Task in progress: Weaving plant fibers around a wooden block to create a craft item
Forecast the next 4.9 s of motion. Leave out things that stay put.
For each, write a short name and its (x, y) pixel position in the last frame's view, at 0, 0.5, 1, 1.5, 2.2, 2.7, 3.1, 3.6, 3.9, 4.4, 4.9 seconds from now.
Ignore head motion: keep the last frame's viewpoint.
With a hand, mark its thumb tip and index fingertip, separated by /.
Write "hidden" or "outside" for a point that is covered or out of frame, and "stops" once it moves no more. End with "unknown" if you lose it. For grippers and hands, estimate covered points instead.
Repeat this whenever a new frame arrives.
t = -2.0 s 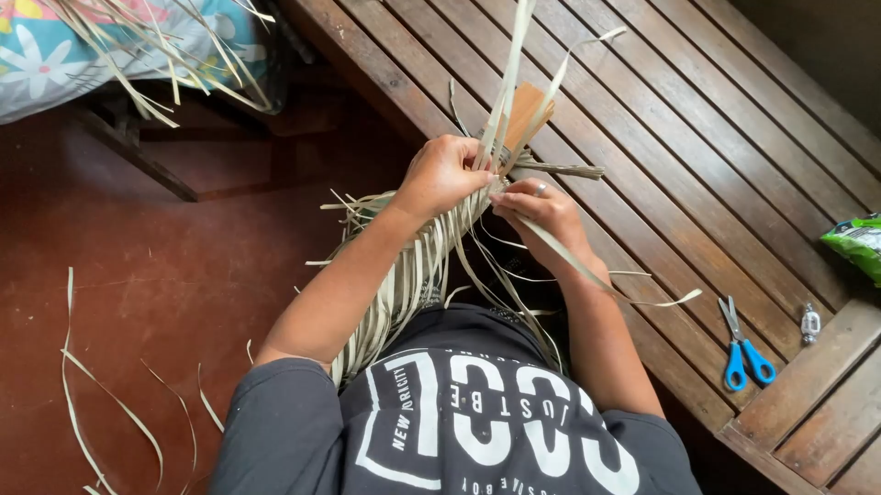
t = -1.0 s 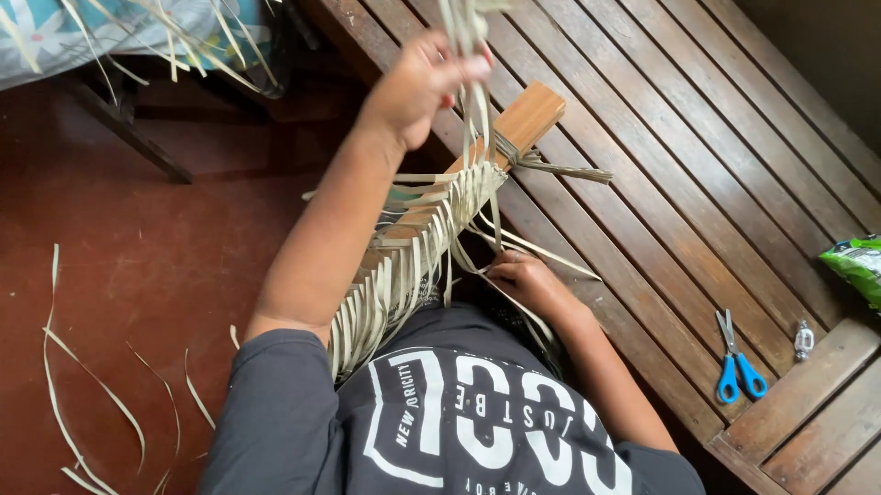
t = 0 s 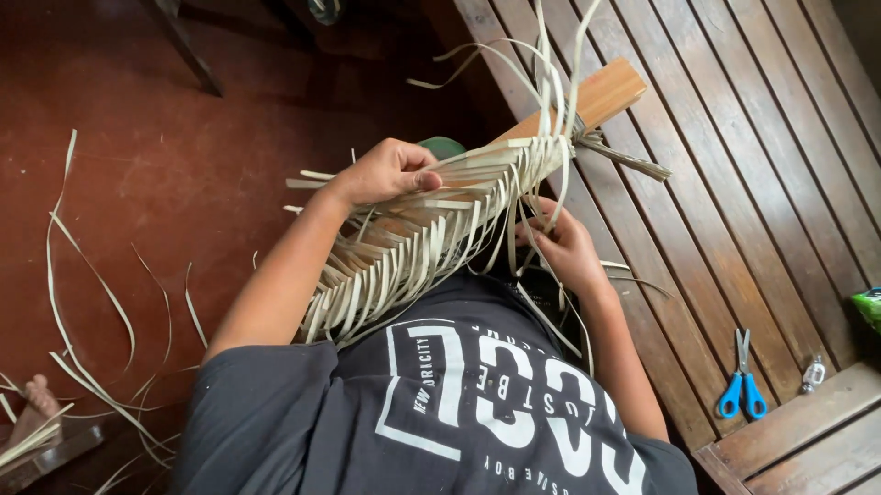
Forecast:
woven palm-leaf mat with loose strips: (447, 227) (458, 241) (455, 234) (455, 229) (468, 239) (465, 219) (465, 251) (505, 236) (512, 227) (513, 212) (509, 231)
wooden plank tied with fiber: (461, 182) (493, 166) (464, 184) (451, 192) (553, 139) (589, 121) (528, 156) (477, 191) (485, 188) stops
left hand: (444, 182)/(438, 185) (468, 214)/(486, 211) (426, 260)/(442, 197) (335, 222)/(330, 198) (558, 196)/(538, 160) (520, 172)/(519, 160) (576, 245)/(562, 196) (545, 326)/(576, 262) (570, 333)/(587, 264) (607, 284)/(574, 240) (583, 336)/(579, 269)
right hand: (522, 235)/(530, 199) (579, 201)/(598, 162) (551, 193)/(583, 152) (639, 105)/(660, 84) (560, 197)/(565, 178) (554, 163)/(555, 161) (604, 153)/(590, 158) (617, 209)/(564, 204) (634, 218)/(552, 202) (646, 218)/(583, 201) (603, 208)/(583, 206)

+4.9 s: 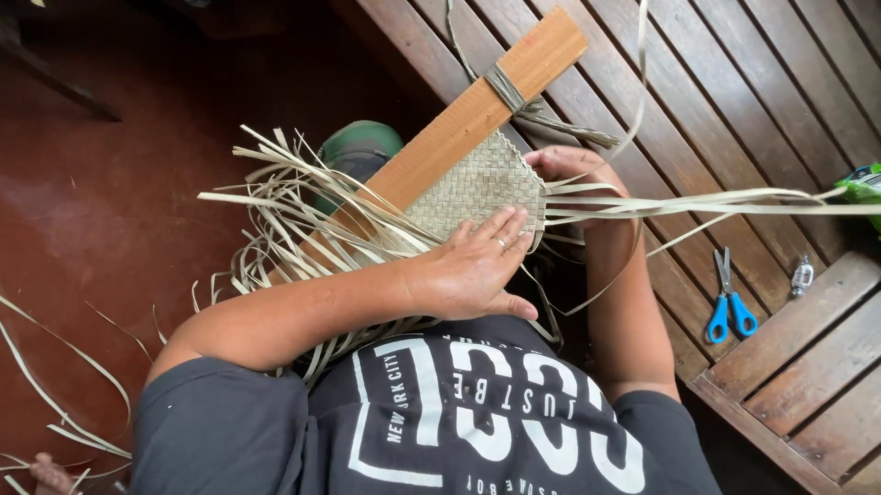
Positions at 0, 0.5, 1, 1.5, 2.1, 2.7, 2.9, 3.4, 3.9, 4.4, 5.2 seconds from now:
woven palm-leaf mat with loose strips: (447, 209) (457, 224) (473, 166) (451, 207) (452, 214) (462, 193) (471, 179) (421, 215) (396, 186) (473, 176) (473, 185)
wooden plank tied with fiber: (413, 168) (423, 153) (419, 162) (417, 165) (415, 173) (422, 170) (424, 171) (473, 123) (543, 79) (423, 167) (421, 181)
left hand: (540, 315)/(528, 236) (510, 143)/(518, 156) (522, 204)/(509, 202) (510, 253)/(533, 217) (516, 304)/(536, 252) (518, 243)/(522, 214) (528, 212)/(507, 222) (421, 180)/(461, 126) (401, 142)/(431, 103) (456, 250)/(484, 193) (515, 229)/(493, 255)
right hand: (546, 156)/(526, 158) (523, 171)/(525, 164) (626, 199)/(624, 189) (596, 273)/(578, 260) (542, 168)/(519, 168) (533, 179)/(533, 177) (532, 181)/(533, 180) (516, 178)/(520, 154) (525, 151)/(515, 134) (540, 146)/(525, 150) (536, 200)/(536, 197)

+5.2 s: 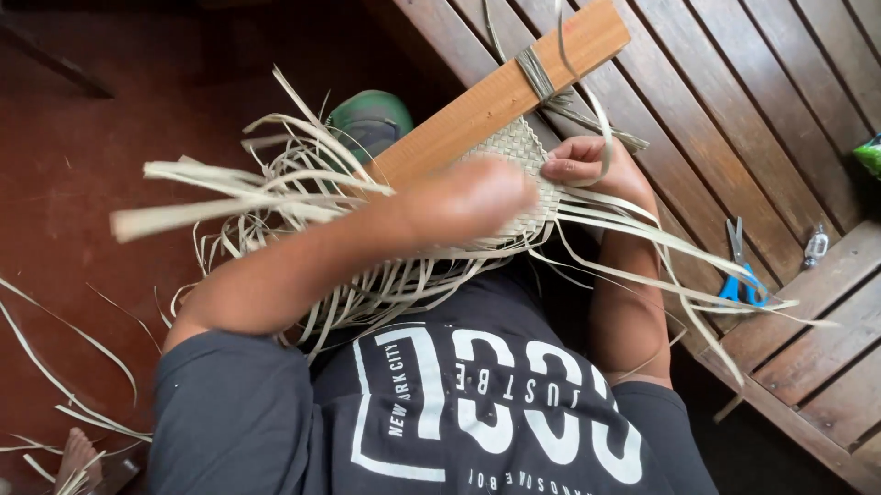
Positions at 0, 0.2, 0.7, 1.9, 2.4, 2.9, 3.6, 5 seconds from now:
woven palm-leaf mat with loose strips: (475, 154) (465, 204) (470, 206) (454, 160) (450, 181) (449, 192) (450, 188) (463, 195)
wooden plank tied with fiber: (420, 151) (560, 56) (415, 160) (401, 139) (395, 154) (388, 164) (388, 158) (559, 21)
left hand: (521, 200)/(497, 228) (491, 117)/(515, 130) (519, 247)/(519, 156) (508, 238)/(525, 199) (492, 256)/(514, 220) (511, 274)/(506, 263) (515, 294)/(524, 282) (536, 154)/(552, 152)
right hand: (541, 169)/(541, 166) (556, 158)/(542, 164) (558, 149)/(538, 184) (637, 162)/(616, 141) (668, 325)/(657, 342) (522, 234)/(525, 226) (516, 233)/(519, 236) (514, 240)/(522, 259)

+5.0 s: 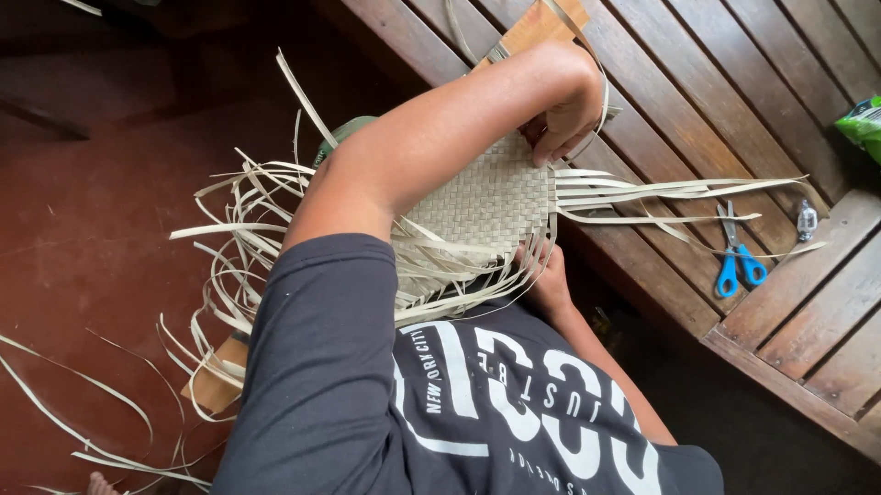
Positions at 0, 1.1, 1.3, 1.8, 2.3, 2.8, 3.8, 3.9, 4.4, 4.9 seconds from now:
woven palm-leaf mat with loose strips: (461, 209) (462, 207) (462, 207) (463, 209) (464, 203) (464, 205) (469, 246) (477, 185) (461, 210) (465, 216)
wooden plank tied with fiber: (540, 30) (534, 33) (536, 33) (536, 32) (393, 213) (396, 212) (434, 137) (417, 169) (414, 194) (539, 31)
left hand: (530, 164)/(545, 159) (530, 172)/(532, 164) (530, 169)/(531, 164) (531, 171)/(529, 164) (518, 128)/(527, 148) (505, 121)/(518, 143) (478, 205)/(470, 215) (469, 250)/(456, 262) (494, 114)/(510, 111) (529, 156)/(540, 155)
right hand: (515, 246)/(525, 264) (510, 259)/(515, 282) (508, 260)/(512, 281) (507, 262)/(510, 282) (507, 260)/(510, 277) (516, 255)/(534, 256) (516, 238)/(525, 255) (515, 245)/(524, 259) (507, 251)/(512, 266) (505, 256)/(506, 269)

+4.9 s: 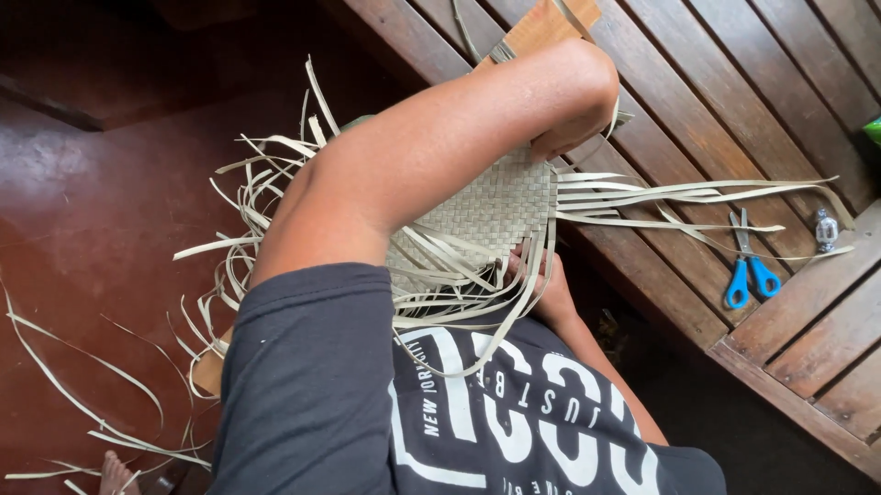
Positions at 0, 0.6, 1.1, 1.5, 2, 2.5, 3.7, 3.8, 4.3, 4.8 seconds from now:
woven palm-leaf mat with loose strips: (465, 216) (464, 216) (463, 215) (462, 214) (462, 210) (461, 206) stops
wooden plank tied with fiber: (544, 28) (543, 26) (544, 26) (541, 25) (527, 31) (358, 244) (537, 13) (545, 8) (537, 25) (534, 29)
left hand: (531, 156)/(543, 155) (523, 158)/(539, 163) (523, 160)/(536, 164) (522, 158)/(537, 163) (519, 130)/(525, 148) (521, 149)/(527, 143) (550, 94)/(554, 129) (549, 80)/(556, 121) (508, 136)/(536, 148) (513, 160)/(538, 152)
right hand: (505, 257)/(506, 270) (502, 262)/(508, 271) (502, 264)/(507, 272) (502, 265)/(507, 273) (499, 260)/(501, 272) (506, 260)/(510, 266) (528, 255)/(518, 258) (528, 260)/(522, 267) (520, 258)/(521, 271) (517, 260)/(518, 272)

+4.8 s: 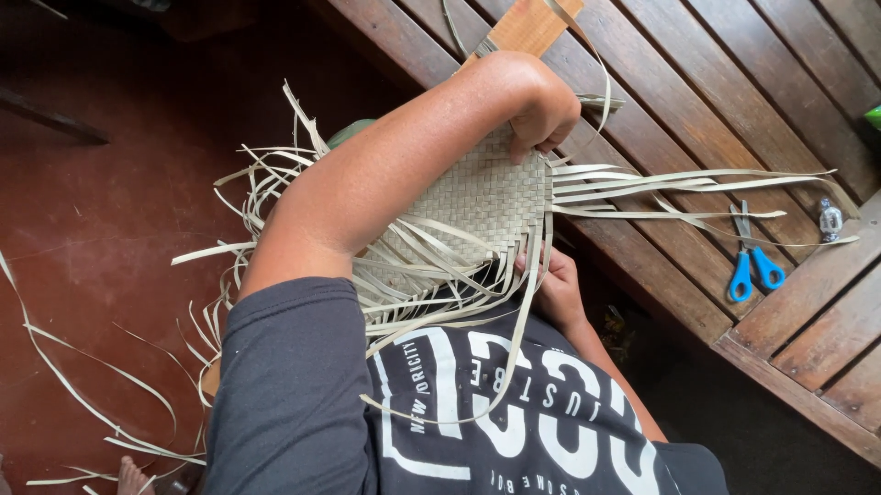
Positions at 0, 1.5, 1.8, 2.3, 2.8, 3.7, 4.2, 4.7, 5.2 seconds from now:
wooden plank tied with fiber: (527, 30) (511, 37) (513, 31) (513, 30) (511, 34) (510, 33) (510, 31) (510, 31) (405, 164)
left hand: (510, 160)/(535, 151) (511, 156)/(530, 148) (515, 156)/(531, 149) (515, 152)/(530, 148) (520, 165)/(530, 149) (529, 163)/(540, 152) (530, 159)/(540, 152) (535, 151)/(548, 159) (477, 107)/(464, 75)
right hand: (517, 259)/(519, 271) (535, 245)/(539, 254) (534, 245)/(538, 263) (534, 248)/(535, 265) (539, 236)/(538, 257) (573, 225)/(545, 245) (542, 240)/(541, 259) (543, 239)/(540, 257) (551, 233)/(538, 229)

